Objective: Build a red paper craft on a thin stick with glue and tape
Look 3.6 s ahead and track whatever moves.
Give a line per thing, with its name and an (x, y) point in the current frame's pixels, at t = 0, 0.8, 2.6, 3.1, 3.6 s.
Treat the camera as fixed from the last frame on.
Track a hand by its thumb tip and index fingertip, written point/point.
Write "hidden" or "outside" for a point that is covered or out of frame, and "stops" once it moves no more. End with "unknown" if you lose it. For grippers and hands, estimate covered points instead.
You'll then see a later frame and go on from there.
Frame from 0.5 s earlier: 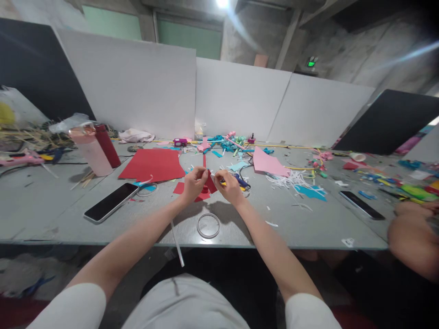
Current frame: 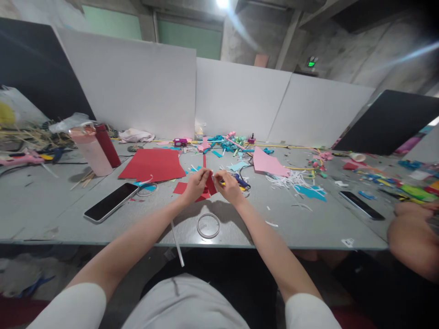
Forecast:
small red paper strip: (211, 184) (211, 186) (218, 173) stops
black smartphone in a light case: (112, 201) (112, 201) hidden hidden (123, 197)
right hand: (216, 179)/(214, 179) (215, 178)/(213, 179) (228, 166)/(228, 170) unknown

